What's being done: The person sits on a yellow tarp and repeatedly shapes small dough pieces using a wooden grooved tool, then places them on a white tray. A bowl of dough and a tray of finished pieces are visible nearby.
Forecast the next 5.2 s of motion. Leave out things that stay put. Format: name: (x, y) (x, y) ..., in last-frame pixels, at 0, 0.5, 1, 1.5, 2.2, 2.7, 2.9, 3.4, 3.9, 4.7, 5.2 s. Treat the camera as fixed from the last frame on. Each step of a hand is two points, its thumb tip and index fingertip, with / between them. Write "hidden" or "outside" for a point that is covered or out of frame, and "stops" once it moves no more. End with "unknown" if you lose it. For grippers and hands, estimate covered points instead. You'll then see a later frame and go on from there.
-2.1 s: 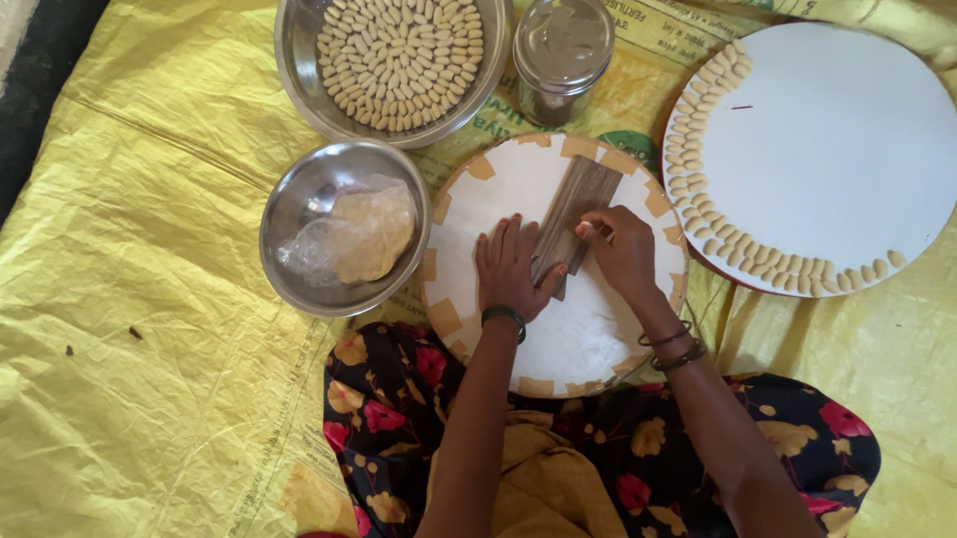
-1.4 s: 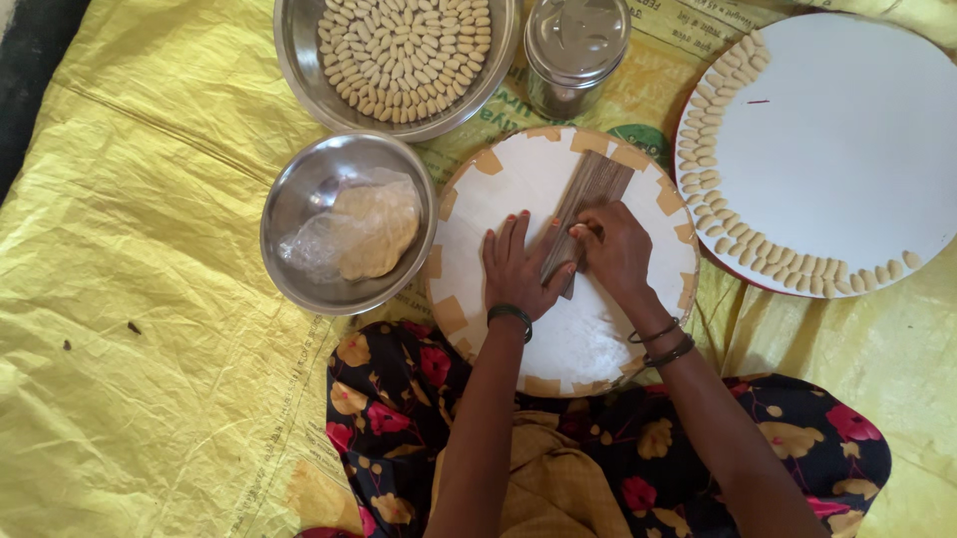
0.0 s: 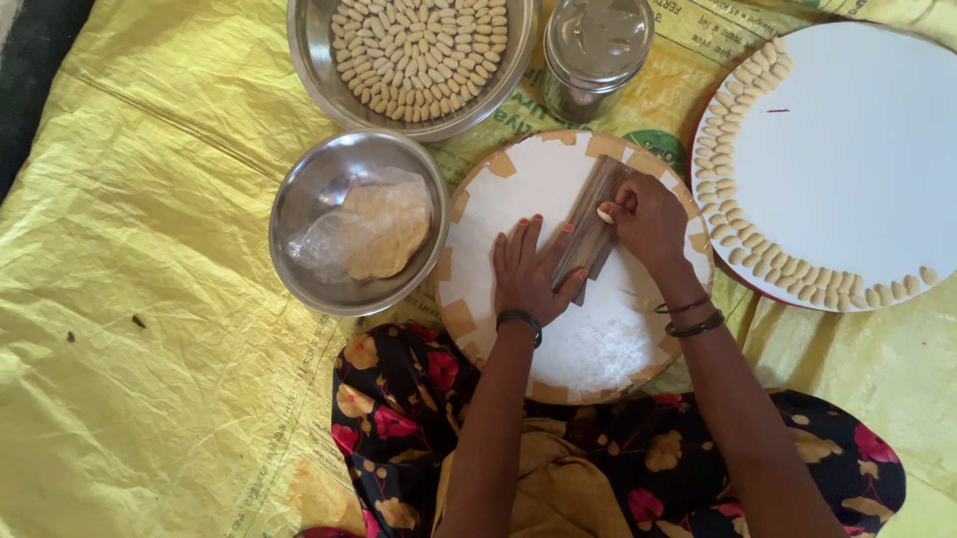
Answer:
small dough piece: (604, 214) (610, 206) (611, 201) (610, 200) (771, 203) (881, 273) (867, 273) (862, 266) hidden hidden hidden
small dough piece: hidden hidden hidden hidden (642, 303) (642, 303) (642, 303) (642, 303) (642, 303) (623, 269) (586, 238)
right hand: (600, 209)/(625, 206) (609, 196)/(625, 196) (612, 204)/(622, 192) (610, 204)/(613, 198) (776, 215)/(777, 197) (880, 276)/(891, 274) (871, 274)/(880, 274) (874, 268)/(861, 265) (806, 252)/(801, 250) (621, 274)/(624, 266) (586, 238)/(590, 234)

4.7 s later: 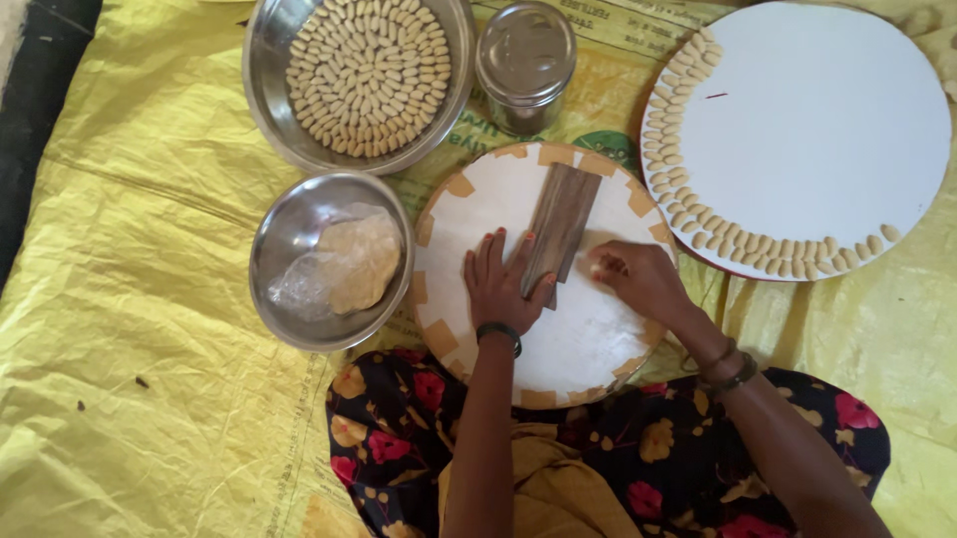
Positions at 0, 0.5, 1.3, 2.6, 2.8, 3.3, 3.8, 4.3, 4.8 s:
small dough piece: (597, 269) (556, 243) (560, 242) (569, 222) (568, 219) (566, 213) (781, 192) (897, 227) (842, 227)
right hand: (592, 274)/(594, 266) (553, 244)/(556, 239) (552, 236)/(570, 227) (579, 204)/(583, 199) (578, 214)/(579, 203) (571, 218)/(571, 205) (783, 196)/(786, 183) (906, 228)/(913, 225) (844, 229)/(849, 226)

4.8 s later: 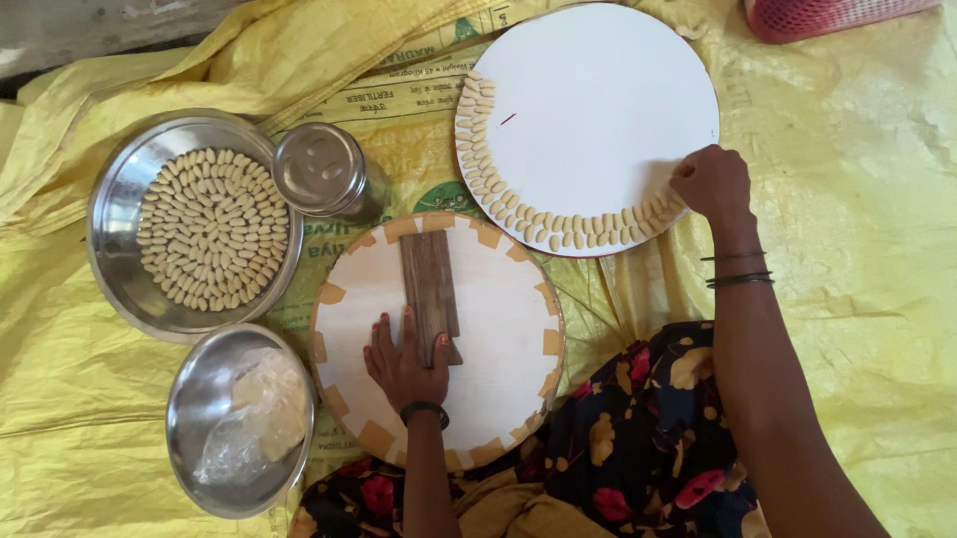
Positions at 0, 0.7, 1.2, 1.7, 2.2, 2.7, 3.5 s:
grooved wooden board: (432, 294) (432, 294) (432, 294) (423, 286) (427, 296) (466, 294) (555, 180)
steel bowl of plastic-wrapped dough: (241, 421) (241, 421) (241, 421) (241, 421) (244, 415) (270, 397) (403, 324)
left hand: (444, 335)/(408, 309) (441, 332)/(405, 306) (422, 328)/(393, 301) (419, 335)/(383, 313) (311, 412)/(321, 395) (336, 409)/(330, 411) (416, 360)/(412, 354)
right hand: (673, 179)/(677, 175) (604, 194)/(606, 187) (447, 323)/(447, 289) (415, 339)/(433, 297) (410, 369)/(398, 337) (445, 345)/(446, 321) (577, 238)/(594, 199)

